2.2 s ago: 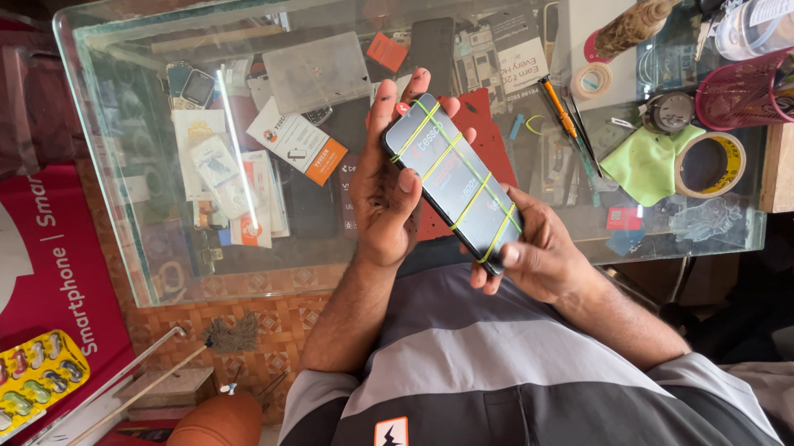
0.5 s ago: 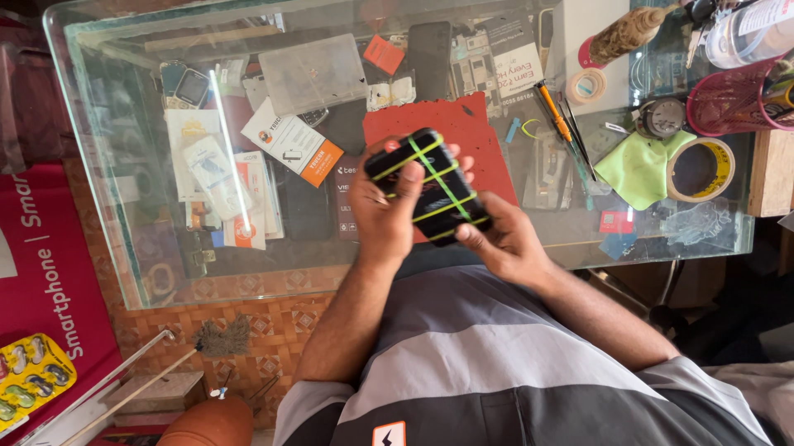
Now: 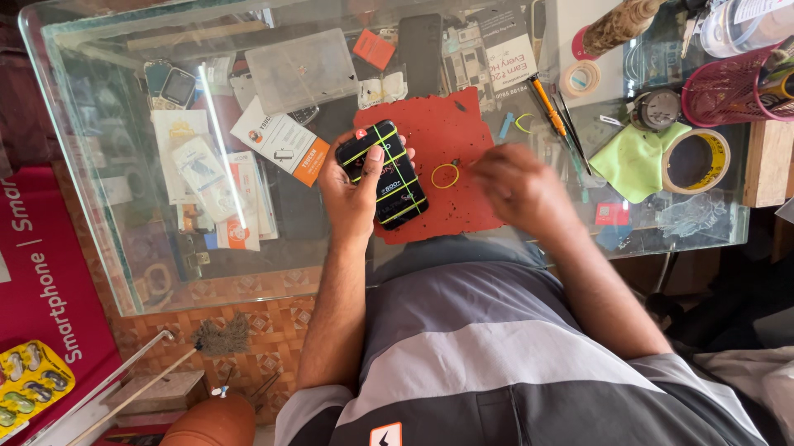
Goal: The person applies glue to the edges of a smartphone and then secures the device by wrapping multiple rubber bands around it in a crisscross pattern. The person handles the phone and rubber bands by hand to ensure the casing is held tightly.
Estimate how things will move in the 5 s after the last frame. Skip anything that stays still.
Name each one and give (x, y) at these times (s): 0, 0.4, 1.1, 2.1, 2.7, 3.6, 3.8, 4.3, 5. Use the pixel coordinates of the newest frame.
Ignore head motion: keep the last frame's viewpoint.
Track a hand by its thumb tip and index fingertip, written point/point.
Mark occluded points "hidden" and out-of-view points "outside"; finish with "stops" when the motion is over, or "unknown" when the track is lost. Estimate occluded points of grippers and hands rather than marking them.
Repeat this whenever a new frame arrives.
black smartphone: (382, 175) (394, 173) (400, 176) (399, 175) (413, 189) (426, 207) (448, 214) (453, 180) (470, 194)
yellow rubber band: (445, 176) (445, 176) (452, 168) (450, 169) (469, 164) (516, 197) (557, 177) (528, 179) (490, 186)
left hand: (380, 149)/(373, 132) (339, 145)/(393, 114) (349, 143)/(416, 135) (339, 137)/(419, 125) (338, 154)/(439, 144) (362, 162)/(452, 181) (410, 161)/(494, 191) (326, 168)/(421, 128) (482, 198)/(467, 177)
right hand: (484, 179)/(477, 171) (458, 183)/(460, 176) (462, 176)/(467, 172) (462, 178)/(467, 173) (482, 164)/(478, 167) (612, 200)/(603, 188) (512, 203)/(530, 160) (509, 188)/(509, 170) (462, 261)/(478, 151)

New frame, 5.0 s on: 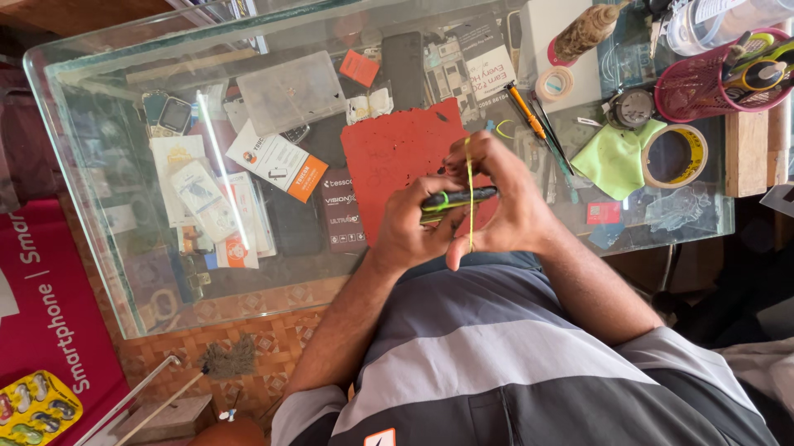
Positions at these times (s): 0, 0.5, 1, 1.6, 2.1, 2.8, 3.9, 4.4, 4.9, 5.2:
black smartphone: (454, 201) (410, 191) (389, 174) (397, 200) (425, 195) (448, 206) (416, 194) (411, 198) (416, 207) (428, 207)
yellow rubber band: (470, 192) (418, 203) (391, 176) (398, 202) (424, 197) (449, 207) (416, 196) (412, 200) (401, 195) (393, 192)
bunch of yellow-green rubber bands: hidden hidden hidden hidden hidden hidden (550, 178) (505, 134) (509, 141) (509, 141)
yellow rubber band: hidden hidden hidden hidden hidden hidden hidden hidden (533, 144) (458, 170)
left hand: (466, 204)/(449, 185) (424, 183)/(397, 164) (362, 171)/(354, 142) (369, 161)/(364, 154) (394, 154)/(391, 149) (427, 169)/(418, 162) (395, 159)/(392, 152) (392, 163)/(389, 155) (420, 181)/(410, 171) (444, 187)/(431, 160)
right hand: (450, 266)/(458, 159) (427, 245)/(428, 211) (441, 222)/(438, 189) (460, 245)/(456, 212) (620, 183)/(625, 154) (659, 105)/(660, 90) (577, 210)/(571, 193) (513, 155)/(515, 143) (518, 131)/(523, 127) (479, 175)/(485, 168)

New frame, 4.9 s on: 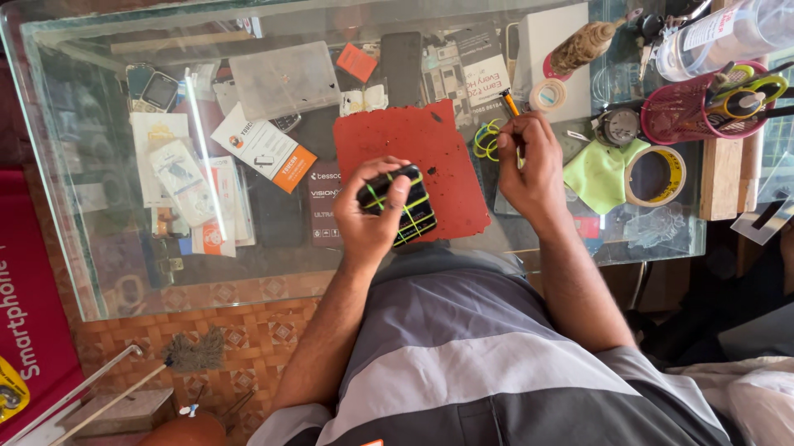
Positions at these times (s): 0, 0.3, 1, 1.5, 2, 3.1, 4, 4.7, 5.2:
black smartphone: (398, 206) (411, 206) (358, 179) (379, 179) (381, 185) (394, 189) (420, 215) (445, 214) (447, 199)
yellow rubber band: (383, 192) (376, 188) (358, 179) (378, 179) (379, 190) (389, 192) (415, 213) (441, 216) (443, 199)
yellow rubber band: (517, 151) (443, 171) (426, 205) (423, 195) (387, 179) (404, 183) (435, 209) (455, 211) (459, 194)
left hand: (404, 179)/(395, 168) (429, 187)/(417, 159) (307, 138)/(308, 130) (326, 136)/(333, 132) (293, 151)/(318, 143) (300, 144)/(353, 140) (359, 217)/(429, 166) (385, 169)/(452, 157) (402, 143)/(444, 143)
right hand: (503, 137)/(508, 134) (463, 178)/(470, 171) (450, 214)/(452, 207) (452, 203)/(459, 198) (453, 223)/(454, 190) (445, 257)/(466, 206) (449, 256)/(472, 213) (454, 277)/(472, 228) (454, 266)/(482, 211)

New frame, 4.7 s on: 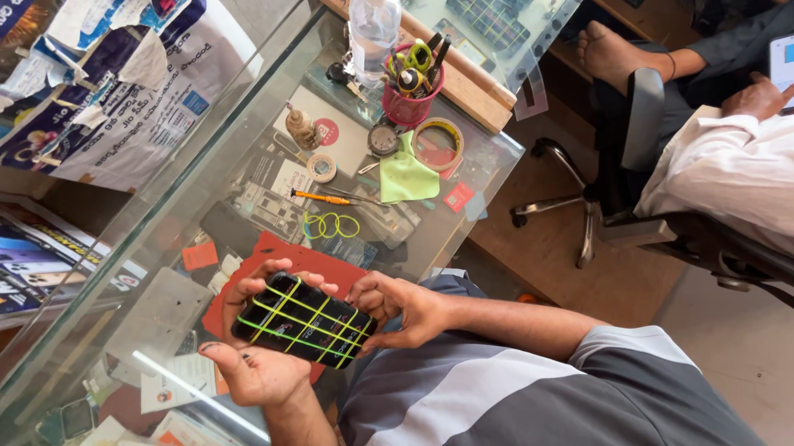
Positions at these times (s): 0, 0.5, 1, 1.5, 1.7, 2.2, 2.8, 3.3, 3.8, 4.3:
black smartphone: (304, 320) (295, 308) (272, 344) (273, 361) (285, 334) (283, 308) (288, 312) (279, 325) (281, 323) (294, 301)
yellow rubber band: (301, 323) (293, 310) (271, 348) (274, 360) (285, 334) (283, 310) (287, 313) (280, 327) (282, 326) (294, 303)
yellow rubber band: (310, 310) (302, 295) (280, 332) (283, 347) (295, 319) (287, 296) (290, 301) (279, 311) (282, 310) (292, 290)
left hand: (199, 350)/(259, 287) (202, 318)/(237, 287) (187, 362)/(214, 318) (206, 367)/(243, 331) (183, 358)/(228, 317) (192, 336)/(222, 284) (209, 349)/(230, 286) (198, 372)/(215, 312) (202, 365)/(218, 312) (196, 408)/(188, 341)
right hand: (370, 346)/(349, 300) (364, 337)/(346, 281) (361, 237)/(351, 168) (350, 314)/(341, 291) (370, 335)/(330, 300) (352, 336)/(313, 272) (335, 335)/(297, 275) (328, 347)/(292, 276) (326, 342)/(290, 279) (327, 319)/(296, 268)

